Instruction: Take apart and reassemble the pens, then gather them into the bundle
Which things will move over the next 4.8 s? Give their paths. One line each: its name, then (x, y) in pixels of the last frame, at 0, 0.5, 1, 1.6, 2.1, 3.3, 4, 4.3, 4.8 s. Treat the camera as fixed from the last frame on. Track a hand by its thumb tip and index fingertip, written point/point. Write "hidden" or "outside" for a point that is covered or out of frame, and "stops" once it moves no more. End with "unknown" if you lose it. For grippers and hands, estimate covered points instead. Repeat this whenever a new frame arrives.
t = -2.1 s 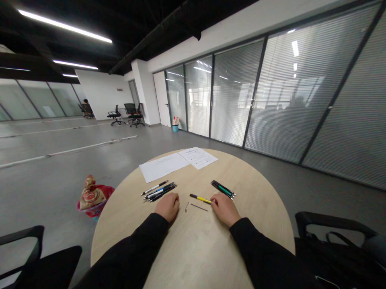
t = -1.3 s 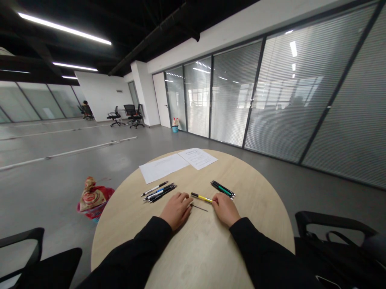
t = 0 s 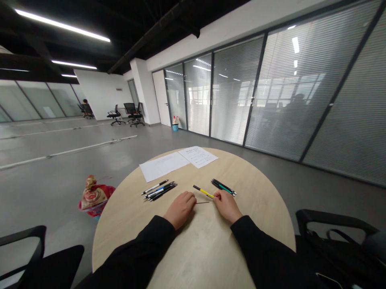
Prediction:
thin ink refill: (200, 202) (182, 189) (182, 190) (182, 190) (184, 195) (187, 193) hidden hidden hidden
left hand: (194, 203)/(196, 206) (178, 194)/(179, 195) (176, 194)/(178, 195) (176, 194)/(178, 196) (178, 195)/(180, 196) (182, 194)/(182, 197) (186, 196)/(186, 200) stops
right hand: (216, 198)/(214, 199) (217, 196)/(215, 197) (217, 194)/(214, 194) (216, 194)/(214, 194) (216, 192)/(214, 191) (214, 191)/(214, 190) (212, 192)/(212, 192) stops

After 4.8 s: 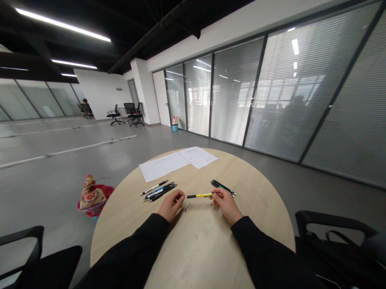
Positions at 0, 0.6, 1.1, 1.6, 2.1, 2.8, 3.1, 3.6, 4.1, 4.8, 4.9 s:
small pen spring: (188, 205) (188, 205) (188, 205) (188, 205) hidden hidden hidden (182, 196) stops
left hand: (186, 196)/(184, 201) (185, 196)/(183, 201) (183, 199)/(186, 197) (186, 206)/(189, 208) (184, 202)/(184, 206) (180, 197)/(183, 197) (180, 195)/(183, 194) (180, 192)/(178, 195) (182, 191)/(179, 194) (184, 193)/(181, 196) (184, 194)/(181, 196)
right hand: (211, 195)/(211, 194) (209, 202)/(205, 203) (211, 198)/(207, 199) (213, 197)/(208, 196) (213, 197)/(208, 197) (213, 198)/(208, 197) (212, 198)/(208, 198) (211, 200)/(207, 201) stops

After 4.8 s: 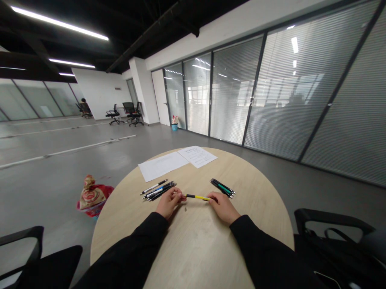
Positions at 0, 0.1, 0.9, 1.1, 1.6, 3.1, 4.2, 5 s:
metal pen tip cone: (185, 209) (185, 209) (185, 209) (185, 209) (185, 209) hidden (178, 193) (182, 194)
left hand: (184, 192)/(180, 195) (184, 193)/(180, 195) (185, 196)/(183, 196) (184, 196)/(183, 198) (186, 196)/(183, 200) (191, 207)/(184, 211) (179, 189)/(175, 199) (184, 193)/(181, 199)

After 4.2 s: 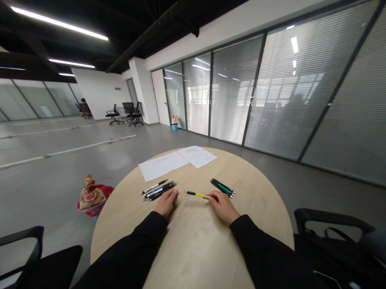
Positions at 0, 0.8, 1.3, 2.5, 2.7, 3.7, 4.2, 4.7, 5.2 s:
metal pen tip cone: (178, 193) (182, 194) (183, 196) (185, 198) stops
left hand: (179, 189)/(175, 199) (184, 193)/(181, 199) (185, 196)/(181, 199) (187, 200)/(184, 200) (188, 201)/(184, 201) (187, 196)/(181, 207) (189, 197)/(186, 207) (189, 201)/(184, 206) (188, 197)/(186, 210)
right hand: (211, 199)/(206, 199) (210, 200)/(205, 200) (209, 200)/(205, 201) (209, 194)/(207, 199) (210, 193)/(208, 200) (211, 191)/(209, 198) stops

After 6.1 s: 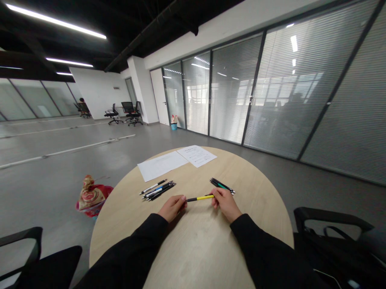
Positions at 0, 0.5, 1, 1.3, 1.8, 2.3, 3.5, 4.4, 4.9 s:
yellow pen with black grip: (200, 198) (200, 198) (200, 198) (200, 200) (196, 198) (189, 201) (192, 203) stops
metal pen tip cone: (186, 201) (187, 201) (186, 200) (186, 201) (183, 195) (187, 184) (192, 184) stops
left hand: (188, 196)/(185, 209) (190, 201)/(185, 207) (189, 198)/(184, 209) (190, 200)/(184, 209) (186, 194)/(183, 201) (193, 198)/(192, 202) (196, 201)/(196, 208) stops
right hand: (212, 189)/(209, 196) (212, 188)/(210, 197) (211, 189)/(210, 197) (211, 190)/(210, 198) (207, 195)/(204, 200) (193, 223)/(189, 224) (194, 221)/(190, 220) (193, 226)/(188, 221) (193, 225)/(189, 223)

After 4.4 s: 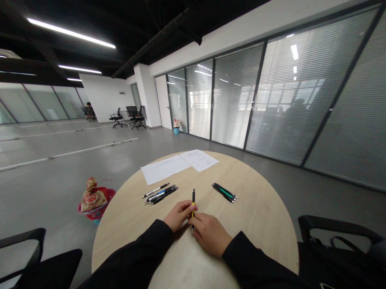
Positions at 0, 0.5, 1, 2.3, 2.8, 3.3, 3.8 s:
yellow pen with black grip: (193, 209) (194, 210) (193, 210) (200, 207) (211, 201) (220, 195) (220, 195)
metal pen tip cone: (194, 189) (194, 190) (193, 191) (188, 201) (199, 195) (211, 188) (211, 187)
left hand: (198, 207)/(197, 213) (198, 207)/(197, 214) (198, 208)/(197, 214) (191, 201)/(190, 202) (189, 202)/(188, 204) (192, 207)/(192, 211) (192, 208)/(192, 212)
right hand: (194, 232)/(189, 227) (194, 232)/(191, 229) (194, 231)/(191, 228) (209, 214)/(208, 214) (221, 206)/(221, 208) (228, 202)/(228, 202) (229, 201)/(230, 203)

